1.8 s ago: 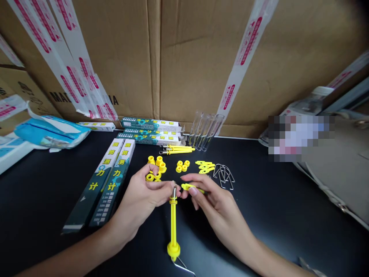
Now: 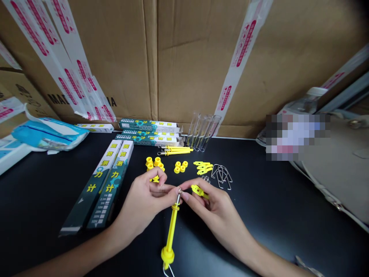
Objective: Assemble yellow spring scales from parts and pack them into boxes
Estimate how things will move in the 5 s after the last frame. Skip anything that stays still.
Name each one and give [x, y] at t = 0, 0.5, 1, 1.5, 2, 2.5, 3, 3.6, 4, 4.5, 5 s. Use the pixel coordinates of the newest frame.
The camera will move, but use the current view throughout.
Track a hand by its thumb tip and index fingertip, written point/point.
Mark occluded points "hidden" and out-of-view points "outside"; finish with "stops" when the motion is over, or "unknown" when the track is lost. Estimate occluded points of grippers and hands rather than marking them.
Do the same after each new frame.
yellow plunger rod with spring and hook: [172, 227] [166, 225] [162, 202] [164, 202] [164, 202] [165, 202] [170, 199] [163, 196] [173, 209] [166, 238] [157, 237]
left hand: [181, 191]/[161, 188] [187, 195]/[175, 191] [177, 192]/[182, 191] [177, 195]/[183, 193] [175, 195]/[178, 197] [176, 195]/[178, 197] [177, 194]/[181, 198] [180, 196]/[184, 194] [184, 188]/[182, 222] [190, 194]/[194, 223] [186, 196]/[184, 214]
right hand: [181, 192]/[177, 193] [185, 190]/[183, 197] [186, 187]/[182, 192] [185, 188]/[179, 192] [181, 193]/[178, 197] [181, 192]/[177, 196] [183, 192]/[179, 198] [183, 192]/[181, 198] [184, 192]/[182, 200] [183, 193]/[181, 203] [186, 187]/[183, 194]

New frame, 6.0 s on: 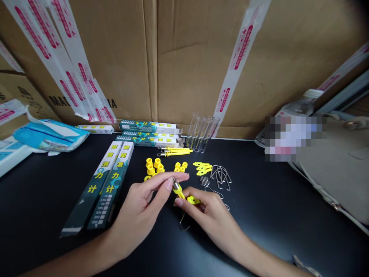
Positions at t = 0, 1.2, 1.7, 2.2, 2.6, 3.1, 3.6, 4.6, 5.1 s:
yellow plunger rod with spring and hook: [181, 196] [179, 199] [176, 208] [179, 211] [178, 207] [180, 213] [178, 206] [169, 206] [166, 206]
flat yellow slotted connector: [193, 200] [192, 200] [196, 189] [195, 195] [192, 197] [196, 195] [191, 199] [188, 202] [193, 196]
left hand: [171, 179]/[188, 178] [174, 187]/[184, 192] [171, 192]/[172, 184] [177, 201]/[176, 200] [176, 203]/[170, 203] [174, 201]/[154, 199] [178, 207]/[154, 211] [176, 209]/[151, 205] [177, 203]/[153, 201]
right hand: [176, 199]/[180, 212] [174, 200]/[177, 211] [176, 205]/[177, 187] [176, 212]/[176, 193] [177, 205]/[178, 188] [182, 210]/[177, 193] [186, 201]/[182, 200] [184, 205]/[178, 206] [188, 198]/[184, 202]

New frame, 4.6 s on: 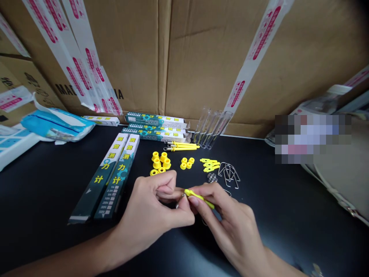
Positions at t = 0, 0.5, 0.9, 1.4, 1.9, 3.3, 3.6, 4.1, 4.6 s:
yellow plunger rod with spring and hook: [179, 200] [175, 200] [142, 243] [165, 199] [165, 198] [166, 202] hidden hidden hidden
flat yellow slotted connector: [198, 198] [204, 191] [199, 192] [197, 195] [193, 194] [197, 201] [198, 200] [190, 196] [201, 192]
left hand: [184, 203]/[160, 198] [187, 198]/[161, 194] [189, 196]/[163, 188] [188, 200]/[161, 196] [185, 202]/[162, 196] [188, 211]/[163, 195] [184, 211]/[162, 195] [180, 202]/[160, 189] [192, 185]/[172, 190]
right hand: [194, 200]/[188, 201] [198, 194]/[194, 197] [193, 193]/[189, 198] [191, 196]/[189, 202] [190, 197]/[185, 205] [193, 202]/[185, 208] [196, 203]/[187, 206] [196, 204]/[190, 207] [198, 194]/[194, 199]

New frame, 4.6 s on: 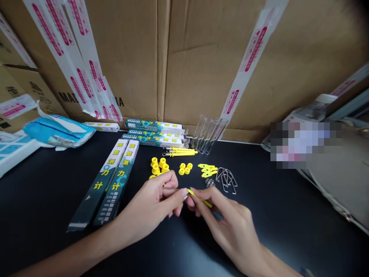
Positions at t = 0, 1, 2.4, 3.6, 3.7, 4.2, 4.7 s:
yellow plunger rod with spring and hook: hidden [160, 223] [175, 202] [176, 195] hidden hidden hidden
flat yellow slotted connector: [199, 198] [196, 193] [196, 208] [190, 198] [189, 199] [200, 209] [189, 205]
left hand: [190, 191]/[170, 196] [192, 191]/[188, 196] [178, 199]/[184, 211] [181, 195]/[184, 204] [180, 194]/[183, 209] [186, 193]/[180, 219] [184, 189]/[176, 220]
right hand: [195, 200]/[192, 205] [199, 191]/[189, 189] [194, 204]/[185, 194] [193, 202]/[192, 213] [192, 203]/[191, 212] [192, 199]/[195, 214] [192, 204]/[196, 216]

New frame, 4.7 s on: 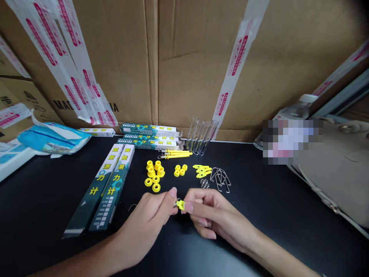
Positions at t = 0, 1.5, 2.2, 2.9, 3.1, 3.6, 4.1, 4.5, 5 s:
yellow plunger rod with spring and hook: hidden hidden hidden [154, 232] [156, 218] [155, 219] [150, 222] [149, 227] [152, 233]
flat yellow slotted connector: [182, 205] [190, 193] [186, 193] [184, 185] [161, 163] [165, 175] [172, 177] [180, 181] [185, 191]
small metal nut: hidden hidden hidden hidden hidden hidden [203, 183] [198, 180] [191, 183]
left hand: [178, 190]/[171, 221] [179, 201]/[182, 212] [175, 199]/[174, 214] [186, 191]/[186, 205] [173, 174]/[175, 179] [174, 176]/[178, 187] [179, 183]/[178, 189] [185, 192]/[182, 199] [190, 200]/[181, 212]
right hand: [183, 205]/[189, 216] [189, 192]/[189, 186] [191, 189]/[185, 189] [200, 177]/[193, 168] [210, 167]/[201, 163] [207, 185]/[206, 183] [206, 186]/[204, 183] [202, 181]/[198, 178] [195, 186]/[190, 178]

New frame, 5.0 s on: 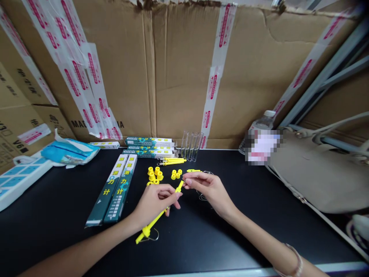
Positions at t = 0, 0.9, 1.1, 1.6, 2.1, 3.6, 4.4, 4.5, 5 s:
yellow plunger rod with spring and hook: [156, 220] [157, 219] [159, 220] [160, 220] [160, 220] [157, 222] [161, 214] [161, 213] [172, 200]
flat yellow slotted connector: [180, 187] [180, 187] [180, 186] [180, 185] [178, 183] [181, 184] [166, 174] [164, 172] [163, 167]
clear plastic tube: [198, 148] [198, 148] [198, 148] [198, 148] [198, 148] [193, 164] [166, 159] [162, 158] [161, 161]
left hand: [183, 193]/[178, 204] [183, 193]/[180, 201] [182, 190]/[176, 194] [183, 189]/[183, 191] [182, 184]/[180, 189] [183, 189]/[179, 192] [172, 177]/[171, 176] [170, 175]/[170, 174] [168, 173]/[174, 178]
right hand: [186, 181]/[183, 177] [181, 187]/[178, 178] [181, 187]/[177, 182] [180, 187]/[176, 178] [195, 156]/[199, 149] [189, 175]/[183, 166] [161, 211]/[162, 199] [157, 219]/[160, 219] [170, 200]/[166, 210]

